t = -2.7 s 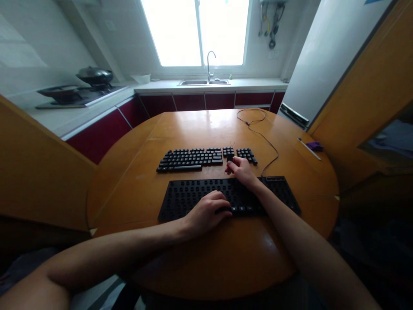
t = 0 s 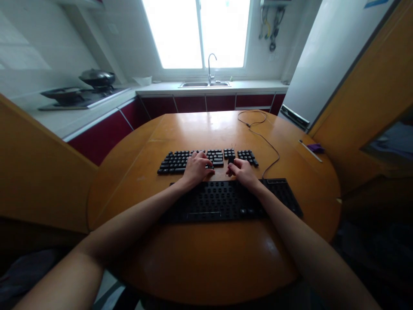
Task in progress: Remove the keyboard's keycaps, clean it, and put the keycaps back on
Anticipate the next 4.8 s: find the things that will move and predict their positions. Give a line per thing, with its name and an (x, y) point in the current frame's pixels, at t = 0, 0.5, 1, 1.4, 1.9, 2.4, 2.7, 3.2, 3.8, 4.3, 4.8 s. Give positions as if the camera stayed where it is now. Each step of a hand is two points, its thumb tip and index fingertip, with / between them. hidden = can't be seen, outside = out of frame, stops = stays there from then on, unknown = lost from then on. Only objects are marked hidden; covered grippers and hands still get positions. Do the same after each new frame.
black wire keycap puller: (231, 159) (231, 159) (232, 158) (231, 160) (232, 158) (232, 159) (233, 158) (264, 142) (257, 148) stops
black modifier keycap: (243, 211) (243, 211) (243, 211) (242, 211) (220, 163) (215, 168) (215, 168) (216, 169) (216, 169) hidden hidden
black modifier keycap: (251, 211) (251, 211) (251, 211) (251, 211) (251, 211) (251, 211) (251, 211) (252, 210) (246, 188) (222, 167) (221, 167)
left hand: (214, 171)/(212, 168) (212, 171)/(211, 167) (236, 199)/(236, 193) (244, 216)/(243, 214) (223, 167)/(221, 165) (218, 171)/(216, 167) (225, 174)/(223, 173) (253, 219)/(251, 213) (246, 190)/(246, 187) (224, 169)/(223, 166) (223, 168)/(222, 164)
right hand: (226, 164)/(232, 170) (226, 164)/(231, 170) (229, 163)/(232, 169) (228, 163)/(232, 170) (228, 163)/(232, 169) (227, 163)/(232, 169) (228, 161)/(232, 168) (258, 143)/(256, 150) (252, 148)/(252, 155) stops

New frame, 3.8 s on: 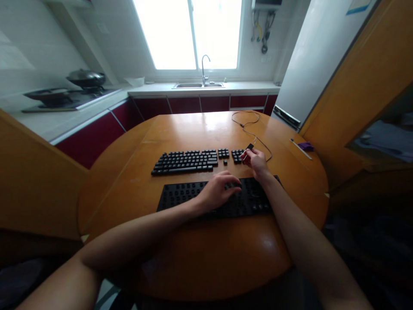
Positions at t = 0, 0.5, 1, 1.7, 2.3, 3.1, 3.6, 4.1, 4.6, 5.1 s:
black wire keycap puller: (250, 147) (250, 147) (249, 147) (270, 180) (279, 177) stops
black modifier keycap: (239, 186) (217, 166) stops
black arrow keycap: (254, 208) (254, 208) (254, 208) (252, 207) (256, 198) (223, 164) (224, 165) stops
black arrow keycap: hidden hidden hidden hidden hidden (260, 205) (260, 205) (261, 204) (255, 183) (228, 165)
left hand: (240, 187)/(240, 185) (219, 168)/(217, 166) (218, 167)/(217, 164) (253, 215)/(251, 205) (258, 203)/(257, 201) (225, 168)/(222, 165) (233, 170)/(232, 165) (262, 210)/(261, 207) (253, 184)/(252, 181) (230, 166)/(228, 164)
right hand: (245, 147)/(245, 154) (244, 148)/(245, 153) (244, 147)/(245, 154) (269, 185)/(268, 189) (275, 179)/(273, 184) stops

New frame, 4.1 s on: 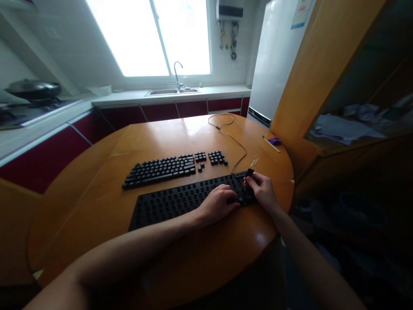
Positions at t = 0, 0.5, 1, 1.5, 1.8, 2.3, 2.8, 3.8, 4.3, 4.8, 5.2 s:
black wire keycap puller: (250, 173) (250, 173) (249, 173) (250, 173) (250, 173) (250, 173) (250, 173) (250, 172) (272, 168) (263, 169) (262, 169)
black arrow keycap: (236, 201) (227, 181) (204, 169) stops
black arrow keycap: (241, 200) (241, 200) (241, 200) (241, 200) (241, 200) (243, 196) (213, 161) (207, 167) stops
left hand: (238, 206)/(237, 203) (227, 183)/(226, 180) (207, 169)/(205, 167) (211, 171)/(209, 166) (243, 206)/(240, 197) (243, 199)/(241, 199) (214, 163)/(213, 161) (210, 169)/(208, 166) (253, 204)/(251, 196) (255, 200)/(253, 199) (255, 204)/(252, 199)
right hand: (245, 177)/(246, 183) (245, 177)/(245, 183) (245, 178)/(245, 183) (246, 177)/(245, 183) (246, 177)/(246, 182) (246, 177)/(246, 183) (246, 177)/(246, 183) (246, 177)/(245, 183) (267, 169)/(263, 173) (259, 171)/(257, 176) (258, 171)/(256, 177)

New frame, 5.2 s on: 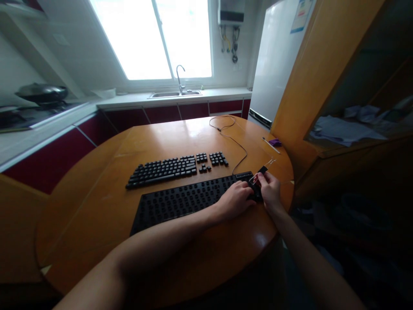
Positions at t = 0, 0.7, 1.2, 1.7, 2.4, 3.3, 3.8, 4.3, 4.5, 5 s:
wide black keycap: (252, 196) (229, 165) (216, 167) (216, 167) (215, 166) (215, 166) hidden hidden hidden hidden
small black keycap: hidden hidden hidden hidden (259, 194) (261, 193) (231, 168) (223, 166) stops
left hand: (256, 205)/(253, 200) (232, 170)/(231, 167) (219, 169)/(216, 164) (222, 168)/(219, 163) (261, 201)/(257, 197) (262, 196)/(258, 198) (234, 172)/(232, 169) (227, 168)/(223, 166) (225, 166)/(222, 163) (221, 166)/(222, 165)

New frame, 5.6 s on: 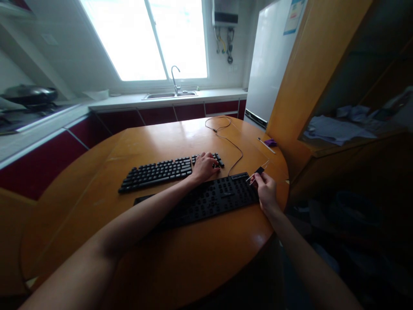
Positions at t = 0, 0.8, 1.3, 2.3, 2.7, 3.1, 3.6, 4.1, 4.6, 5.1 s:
left hand: (220, 169)/(218, 167) (210, 164)/(209, 165) (212, 166)/(211, 168) (209, 162)/(209, 164) (207, 160)/(208, 161) (208, 166)/(207, 165) (206, 171)/(205, 167) stops

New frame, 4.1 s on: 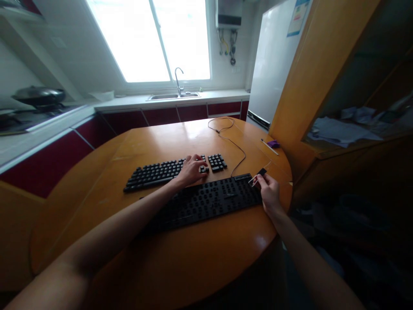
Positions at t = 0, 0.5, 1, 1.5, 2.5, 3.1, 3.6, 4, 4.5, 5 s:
black wire keycap puller: (262, 172) (262, 172) (262, 172) (262, 172) (256, 161) (256, 160) (253, 158) (254, 160) (254, 160) hidden
purple cloth: (274, 144) (274, 144) (274, 144) (274, 144) (274, 144) (274, 144) (274, 144) (269, 141) (247, 141) (212, 141)
left hand: (206, 173)/(207, 167) (209, 173)/(208, 168) (209, 172)/(208, 170) (203, 165)/(203, 162) (133, 178)/(139, 178) (107, 188)/(118, 189) (118, 185)/(124, 188) (120, 184)/(125, 188) (120, 188)/(129, 193) (115, 164)/(124, 170)
right hand: (257, 174)/(256, 180) (257, 174)/(256, 180) (257, 174)/(256, 180) (258, 174)/(256, 179) (261, 160)/(260, 160) (258, 160)/(257, 159) (262, 157)/(259, 155) (273, 141)/(270, 142) unknown

